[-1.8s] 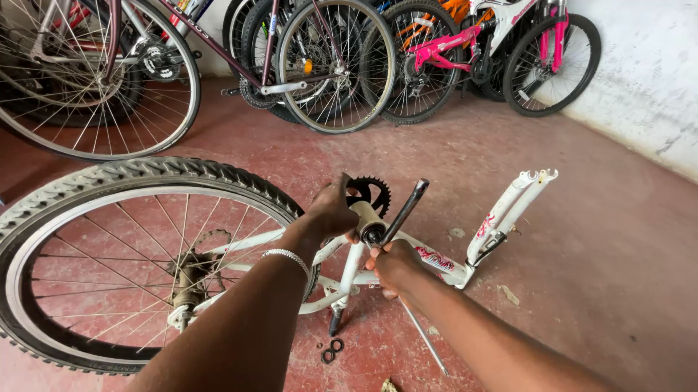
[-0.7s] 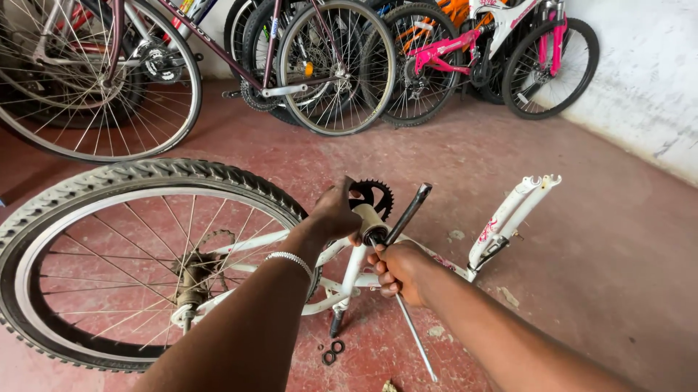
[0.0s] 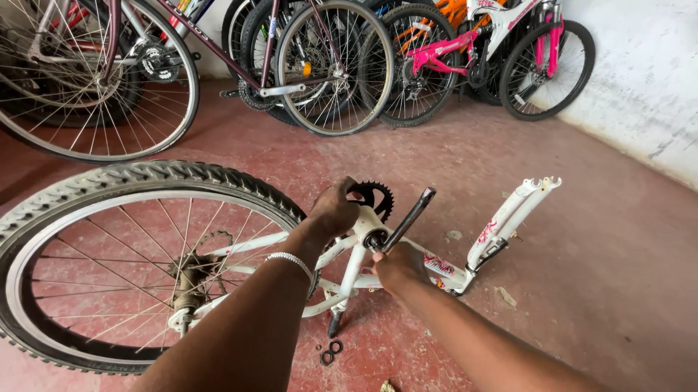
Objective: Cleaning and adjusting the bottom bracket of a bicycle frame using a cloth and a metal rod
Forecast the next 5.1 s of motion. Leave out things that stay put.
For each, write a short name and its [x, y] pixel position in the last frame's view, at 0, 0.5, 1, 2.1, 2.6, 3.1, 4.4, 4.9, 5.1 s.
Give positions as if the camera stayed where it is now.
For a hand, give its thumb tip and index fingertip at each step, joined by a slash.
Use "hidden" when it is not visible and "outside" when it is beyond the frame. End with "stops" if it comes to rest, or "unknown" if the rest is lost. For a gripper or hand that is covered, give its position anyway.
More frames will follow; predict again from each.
thin metal rod: [410, 313] [429, 316] [404, 323] [447, 329] [430, 315] [388, 323] [391, 318] [377, 322] [381, 325]
left hand: [354, 210]/[363, 200] [359, 206]/[362, 202] [356, 191]/[360, 199] [364, 195]/[362, 201] [367, 193]/[362, 198] [364, 196]/[365, 206] stops
right hand: [378, 258]/[380, 269] [389, 282]/[387, 295] [377, 263]/[368, 281] [425, 250]/[425, 263] [380, 284]/[381, 277] [379, 265]/[370, 268] [377, 268]/[361, 274] [378, 266]/[368, 268] [380, 262]/[368, 270]

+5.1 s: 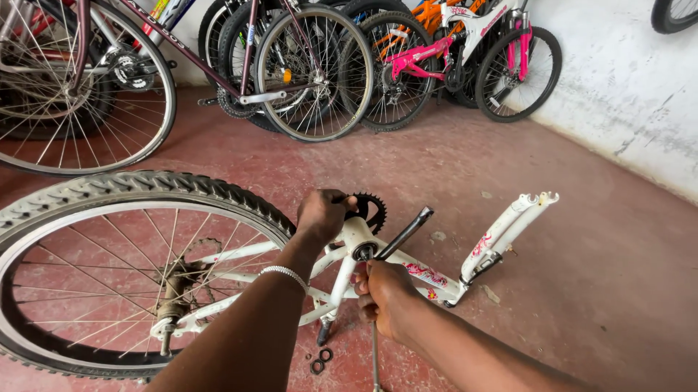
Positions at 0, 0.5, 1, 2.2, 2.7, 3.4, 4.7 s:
thin metal rod: [374, 327] [371, 250] [400, 318] hidden [429, 320] [418, 301] [413, 307]
left hand: [351, 203]/[352, 208] [347, 197]/[347, 201] [346, 198]/[347, 201] [351, 207]/[353, 207] [353, 221]/[348, 215] [350, 217]/[351, 215] [350, 211]/[351, 210]
right hand: [371, 265]/[359, 274] [368, 269]/[374, 279] [366, 264]/[363, 280] [372, 304]/[380, 300] [387, 276]/[388, 295] [395, 274]/[390, 296] [375, 268]/[372, 287]

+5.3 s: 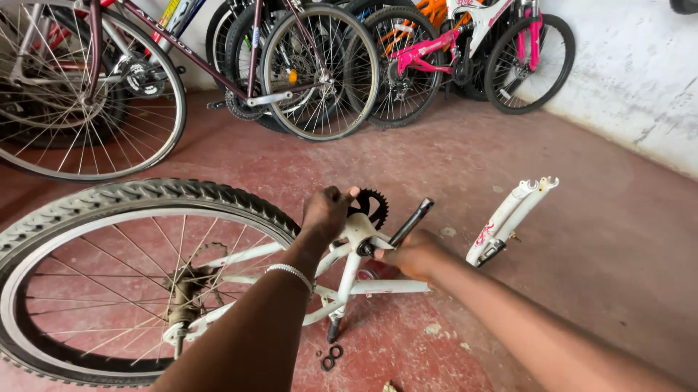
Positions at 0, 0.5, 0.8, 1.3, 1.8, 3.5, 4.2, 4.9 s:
thin metal rod: [384, 245] [421, 239] [382, 263] [405, 313] [398, 318] [375, 304] stops
beige cloth: [389, 388] hidden hidden hidden hidden [356, 386] [328, 278] [369, 225]
left hand: [358, 192]/[348, 208] [351, 187]/[343, 205] [351, 187]/[342, 206] [350, 188]/[333, 198] [351, 189]/[337, 199] [348, 194]/[346, 202] [333, 185]/[342, 197] [340, 185]/[348, 193]
right hand: [374, 258]/[386, 256] [387, 210]/[400, 216] [390, 286]/[398, 292] [377, 263]/[371, 282] [377, 270]/[366, 278] [371, 370]/[373, 359] [354, 260]/[352, 259] [365, 235]/[371, 228]

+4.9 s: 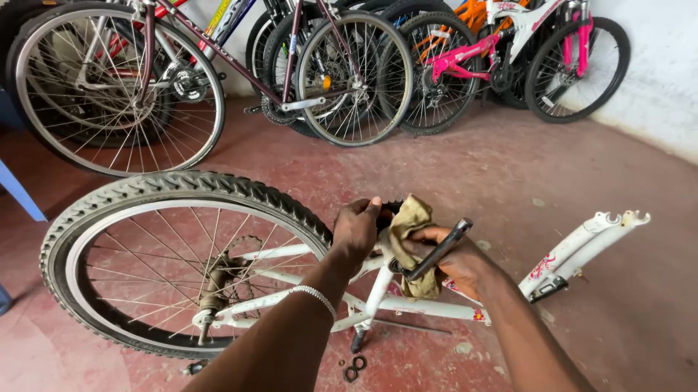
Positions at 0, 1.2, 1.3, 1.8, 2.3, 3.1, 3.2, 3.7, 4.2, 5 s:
beige cloth: [412, 244] [527, 303] [510, 292] [426, 330] [385, 322] [435, 314] [428, 342] [459, 271] [427, 276] [439, 245]
left hand: [381, 200]/[387, 208] [344, 286]/[348, 260] [350, 286]/[352, 256] [394, 287]/[369, 256] [380, 284]/[370, 256] [391, 260]/[374, 258] [388, 259]/[371, 256] [391, 260]/[376, 257] [390, 244]/[377, 254] [406, 257]/[374, 257]
right hand: [405, 252]/[410, 245] [512, 262]/[509, 258] [494, 251]/[491, 249] [431, 266]/[433, 257] [421, 245]/[420, 286] [445, 243]/[449, 233] [442, 237]/[453, 247] [500, 188]/[443, 217] [450, 263]/[444, 261] [454, 204]/[437, 209]

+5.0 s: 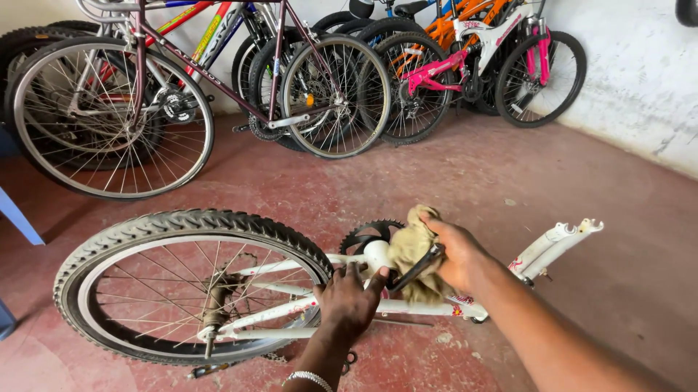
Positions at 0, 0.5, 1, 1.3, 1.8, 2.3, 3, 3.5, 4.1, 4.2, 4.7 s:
beige cloth: [416, 255] [391, 250] [417, 278] [398, 263] [360, 254] [398, 283] [371, 261] [357, 271] [405, 303] [416, 277] [385, 251]
left hand: [386, 268]/[361, 267] [393, 268]/[354, 265] [396, 272]/[357, 267] [388, 261]/[361, 267] [364, 275]/[360, 295] [363, 263]/[360, 271] [358, 244]/[358, 268] [347, 289]/[343, 270] [372, 302]/[358, 314] [377, 300]/[357, 319] [384, 295]/[362, 310]
right hand: [427, 220]/[414, 223] [395, 249]/[398, 254] [410, 259]/[405, 255] [404, 239]/[395, 252] [375, 261]/[371, 258] [385, 265]/[405, 266] [368, 274]/[354, 267] [348, 293]/[358, 266] [405, 267]/[403, 281] [422, 259]/[424, 273] [384, 249]/[407, 243]

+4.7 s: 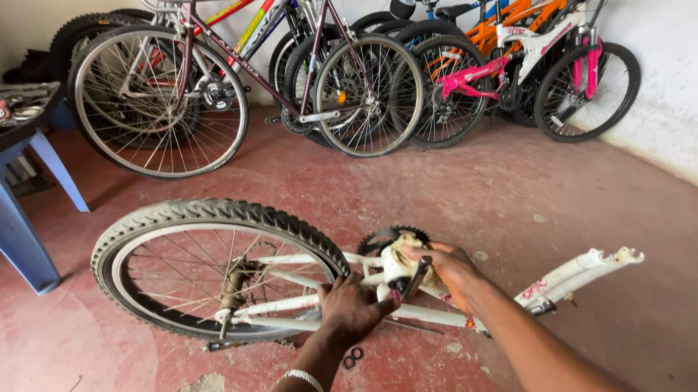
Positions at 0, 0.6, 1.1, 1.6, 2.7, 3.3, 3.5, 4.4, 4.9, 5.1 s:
beige cloth: [407, 255] [424, 255] [416, 242] [408, 253] [453, 295] [467, 331] [456, 378] [438, 380] [407, 360] [415, 324]
left hand: [401, 299]/[377, 311] [404, 305]/[379, 321] [401, 306]/[378, 316] [400, 317]/[379, 315] [396, 312]/[379, 314] [397, 313]/[381, 315] [399, 313]/[382, 315] [388, 307]/[379, 303] [389, 309]/[382, 300] [392, 301]/[380, 297]
right hand: [405, 252]/[429, 249] [419, 259]/[420, 258] [399, 248]/[397, 264] [387, 275]/[410, 257] [451, 258]/[477, 258] [491, 256]/[499, 277] [477, 277]/[489, 305] [428, 369]/[443, 358] [440, 340]/[444, 332] [384, 308]/[388, 294]

